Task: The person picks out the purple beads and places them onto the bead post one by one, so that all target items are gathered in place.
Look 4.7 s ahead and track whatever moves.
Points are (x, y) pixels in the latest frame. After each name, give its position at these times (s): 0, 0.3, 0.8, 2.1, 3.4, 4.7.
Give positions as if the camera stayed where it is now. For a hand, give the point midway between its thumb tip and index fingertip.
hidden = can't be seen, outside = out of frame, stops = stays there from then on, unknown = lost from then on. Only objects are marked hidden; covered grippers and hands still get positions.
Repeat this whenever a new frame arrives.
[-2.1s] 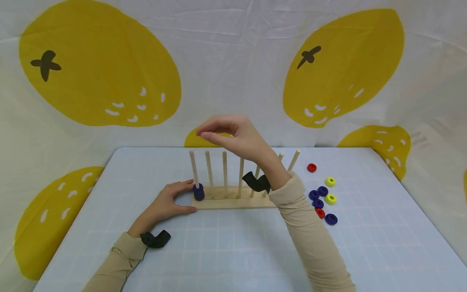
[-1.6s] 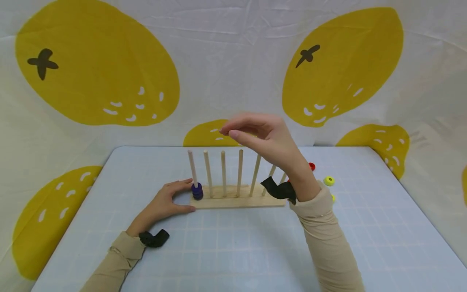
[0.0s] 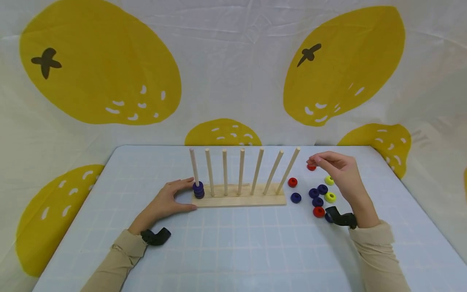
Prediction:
purple bead: (296, 197) (296, 197) (296, 197) (296, 196) (301, 185) (318, 149)
right hand: (315, 159) (302, 178) (296, 201) (296, 199) (300, 188) (316, 150)

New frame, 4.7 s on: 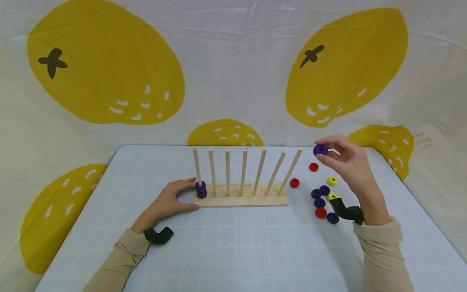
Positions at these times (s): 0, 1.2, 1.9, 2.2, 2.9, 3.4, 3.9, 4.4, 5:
purple bead: (320, 150) (275, 120) (226, 117) (207, 126) (195, 148) (200, 182) stops
right hand: (319, 151) (272, 120) (223, 117) (206, 126) (193, 148) (193, 147) (208, 133) (248, 123) (313, 123)

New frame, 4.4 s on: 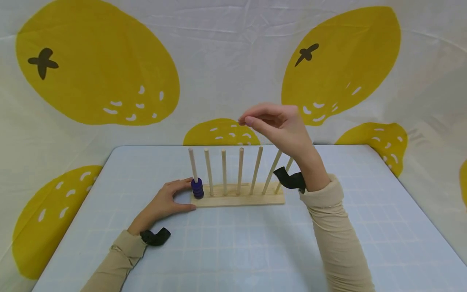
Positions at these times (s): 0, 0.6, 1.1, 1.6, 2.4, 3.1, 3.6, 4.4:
purple bead: (320, 188) (320, 188) (320, 188) (320, 188) (319, 186) (319, 185) (321, 181) (319, 171)
right hand: (244, 122) (309, 121) (331, 148) (323, 176) (318, 189) (319, 187) (321, 182) (318, 171)

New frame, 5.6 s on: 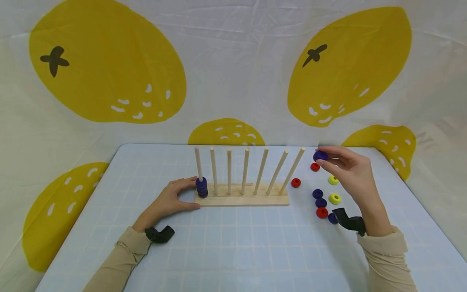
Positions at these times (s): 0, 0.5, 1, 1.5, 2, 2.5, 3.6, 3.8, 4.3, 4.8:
purple bead: (320, 157) (316, 146) (304, 138) (283, 133) (261, 131) (236, 130) (197, 147) (197, 151) (201, 177) (201, 177)
right hand: (321, 156) (317, 144) (303, 138) (282, 133) (258, 132) (231, 130) (192, 147) (192, 152) (192, 151) (209, 141)

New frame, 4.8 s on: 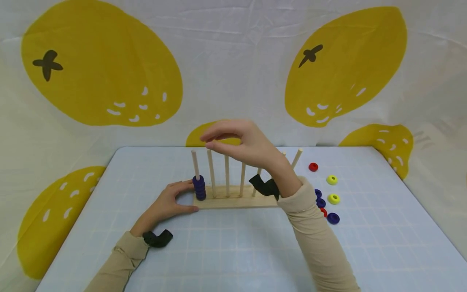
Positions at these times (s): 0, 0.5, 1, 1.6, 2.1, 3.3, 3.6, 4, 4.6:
right hand: (204, 143) (244, 144) (288, 146) (316, 156) (318, 173) (320, 196) (320, 196) (319, 195) (316, 187)

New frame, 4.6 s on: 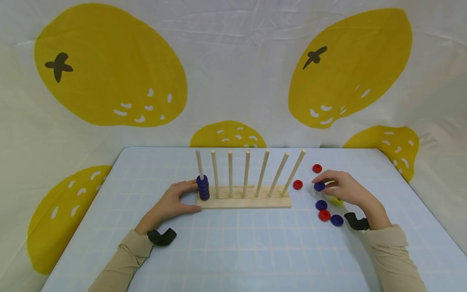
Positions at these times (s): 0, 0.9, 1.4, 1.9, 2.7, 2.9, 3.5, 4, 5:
purple bead: (319, 186) (316, 167) (314, 152) (303, 131) (261, 121) (250, 122) (209, 133) (198, 145) (201, 175)
right hand: (319, 188) (314, 170) (312, 155) (301, 134) (257, 124) (245, 125) (202, 134) (194, 146) (218, 137)

